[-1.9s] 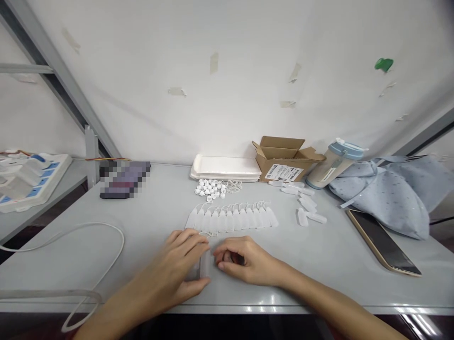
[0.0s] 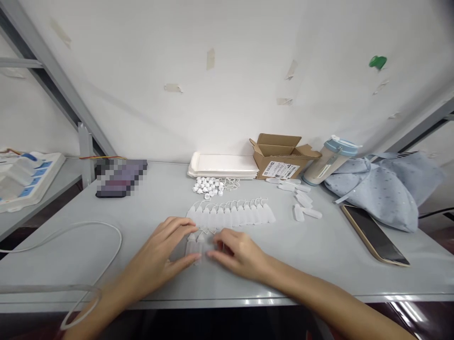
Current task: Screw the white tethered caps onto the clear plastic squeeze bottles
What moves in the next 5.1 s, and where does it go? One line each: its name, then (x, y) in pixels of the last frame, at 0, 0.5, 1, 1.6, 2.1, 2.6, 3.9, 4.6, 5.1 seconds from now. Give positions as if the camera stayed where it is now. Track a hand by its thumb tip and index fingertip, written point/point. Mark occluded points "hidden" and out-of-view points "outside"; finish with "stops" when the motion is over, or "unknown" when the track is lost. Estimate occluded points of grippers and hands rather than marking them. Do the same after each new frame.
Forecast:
clear plastic squeeze bottle: (274, 179) (274, 179) (274, 179) (272, 186) (270, 186) (259, 192) stops
left hand: (196, 252)/(199, 233) (221, 182)/(225, 183) (226, 178)/(227, 180) (232, 175)/(231, 181) (239, 175)/(238, 183) (252, 187)/(245, 198) (257, 186)/(250, 199) (258, 184)/(253, 192) (256, 194)/(252, 192)
right hand: (210, 254)/(214, 247) (282, 179)/(281, 185) (279, 187)/(274, 179) (280, 188)/(271, 183) (276, 190)/(268, 184) (256, 195)/(250, 186) (258, 199)/(254, 184) (257, 199)/(252, 186) (257, 200)/(253, 187)

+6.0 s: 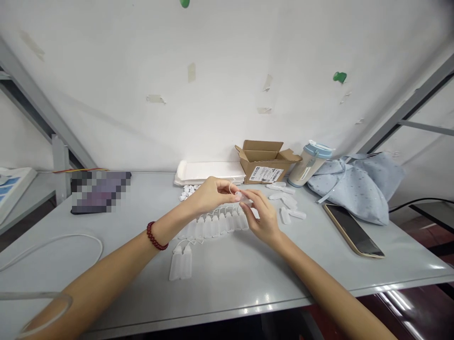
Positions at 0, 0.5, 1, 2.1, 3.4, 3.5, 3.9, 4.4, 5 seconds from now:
clear plastic squeeze bottle: (245, 199) (243, 198) (242, 201) (241, 200) (199, 261) stops
white tethered cap: (236, 194) (234, 193) (236, 196) (238, 194) (200, 246) (200, 246) (198, 248) stops
left hand: (242, 198)/(243, 198) (239, 199)/(242, 196) (240, 199)/(241, 197) (239, 199)/(238, 203) (194, 272)/(203, 248) (193, 272)/(201, 248) (190, 275)/(201, 249) (184, 276)/(194, 244) (185, 275)/(193, 243)
right hand: (244, 204)/(239, 192) (244, 204)/(239, 194) (243, 204)/(239, 195) (239, 207)/(238, 196) (209, 262)/(203, 260) (208, 263)/(204, 261) (206, 268)/(205, 263) (205, 271)/(200, 260) (205, 272)/(200, 256)

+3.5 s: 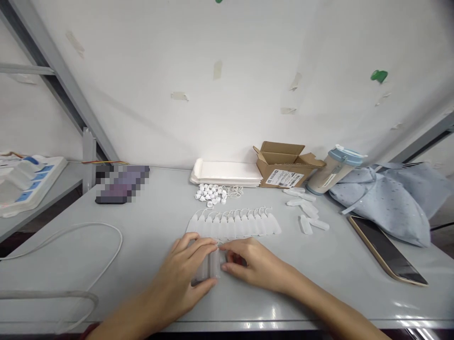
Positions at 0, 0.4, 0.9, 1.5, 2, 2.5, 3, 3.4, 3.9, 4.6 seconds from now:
clear plastic squeeze bottle: (294, 202) (294, 202) (294, 202) (294, 202) (294, 202) (294, 202) (294, 202) (294, 202) (293, 201) (243, 224)
white tethered cap: hidden hidden hidden hidden hidden hidden (226, 178) (225, 170) (208, 192) (230, 216)
left hand: (209, 274)/(218, 250) (206, 276)/(218, 250) (200, 277)/(211, 245) (202, 276)/(211, 243) (222, 193)/(222, 193) (219, 185)/(220, 189) (223, 177)/(224, 182) (221, 168)/(222, 173) (210, 191)/(209, 195) (226, 213)/(229, 219)
right hand: (225, 267)/(220, 264) (222, 272)/(221, 266) (221, 275)/(216, 262) (222, 275)/(216, 258) (271, 201)/(268, 207) (297, 192)/(293, 195) (304, 199)/(295, 193) (301, 204)/(291, 197) (297, 205)/(288, 199) (246, 231)/(237, 220)

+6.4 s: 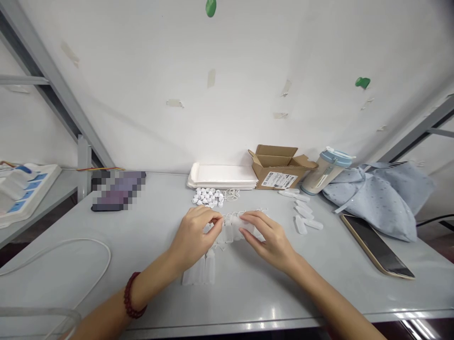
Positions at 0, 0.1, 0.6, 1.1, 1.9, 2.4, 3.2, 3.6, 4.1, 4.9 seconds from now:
clear plastic squeeze bottle: (245, 227) (245, 227) (242, 228) (240, 230) (239, 230) (241, 236) (241, 239) (248, 274) (224, 270) (221, 271)
white tethered cap: (225, 219) (226, 219) (231, 221) (232, 225) (236, 223) (239, 222) (239, 226) hidden hidden hidden
left hand: (219, 219)/(223, 226) (220, 220)/(224, 227) (228, 225)/(231, 225) (232, 228)/(231, 232) (235, 232)/(236, 226) (240, 243)/(245, 223) (239, 246)/(246, 228) (249, 287)/(253, 265) (222, 281)/(228, 268) (217, 282)/(224, 268)
right hand: (245, 229)/(239, 220) (245, 229)/(239, 220) (243, 234)/(236, 223) (241, 237)/(233, 227) (239, 232)/(232, 225) (242, 227)/(233, 220) (239, 231)/(230, 226) (247, 265)/(250, 270) (244, 285)/(231, 271) (239, 290)/(222, 268)

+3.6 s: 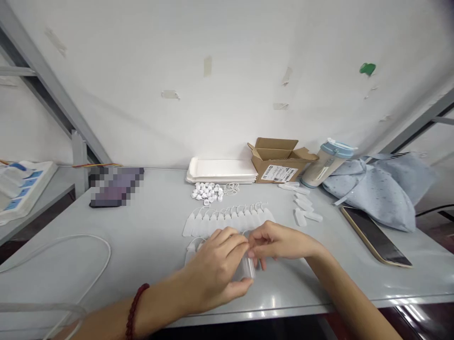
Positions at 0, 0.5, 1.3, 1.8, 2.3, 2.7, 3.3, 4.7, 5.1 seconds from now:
clear plastic squeeze bottle: (248, 265) (226, 262) (222, 263) (223, 260) (224, 266) stops
clear plastic squeeze bottle: (300, 218) (300, 218) (300, 218) (300, 218) (300, 218) (304, 216) (297, 216) (266, 210) (244, 213)
white tethered cap: hidden hidden hidden hidden hidden hidden hidden (209, 187) (234, 204)
left hand: (249, 278)/(252, 257) (222, 273)/(228, 261) (217, 274)/(224, 260) (223, 269)/(226, 256) (220, 200)/(224, 203) (229, 192)/(233, 193) (203, 203)/(210, 190) (203, 198)/(212, 185) (218, 218)/(235, 204)
right hand: (247, 256)/(250, 261) (244, 276)/(231, 263) (239, 281)/(222, 260) (242, 279)/(228, 262) (291, 211)/(298, 217) (296, 210)/(304, 214) (292, 212)/(295, 213) (257, 205)/(258, 203) (247, 218)/(246, 214)

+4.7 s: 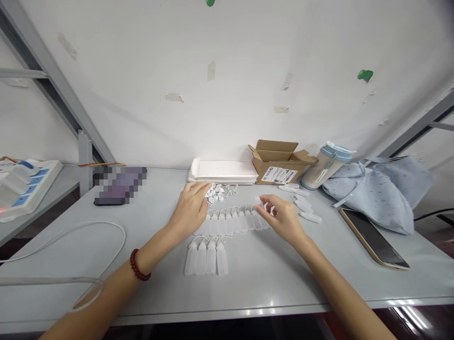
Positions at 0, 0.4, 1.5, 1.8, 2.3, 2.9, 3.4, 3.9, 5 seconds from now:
clear plastic squeeze bottle: (266, 210) (245, 213) (247, 217) (247, 217) (247, 224) (245, 228) (244, 230) (242, 232) (237, 267)
white tethered cap: (211, 187) (235, 204) (240, 211) (241, 211) (244, 212) (244, 215) (245, 217) (244, 220) hidden
left hand: (204, 198)/(214, 185) (219, 217)/(236, 204) (228, 228)/(244, 217) (227, 228)/(244, 217) (241, 239)/(247, 212) (242, 238)/(249, 215) (242, 239)/(249, 217) (241, 240)/(248, 224) (237, 279)/(233, 263)
right hand: (257, 205)/(258, 203) (248, 218)/(247, 214) (247, 223)/(245, 215) (247, 220)/(245, 214) (250, 217)/(240, 216) (248, 220)/(235, 219) (248, 222)/(234, 222) (243, 231)/(234, 221) (241, 262)/(240, 266)

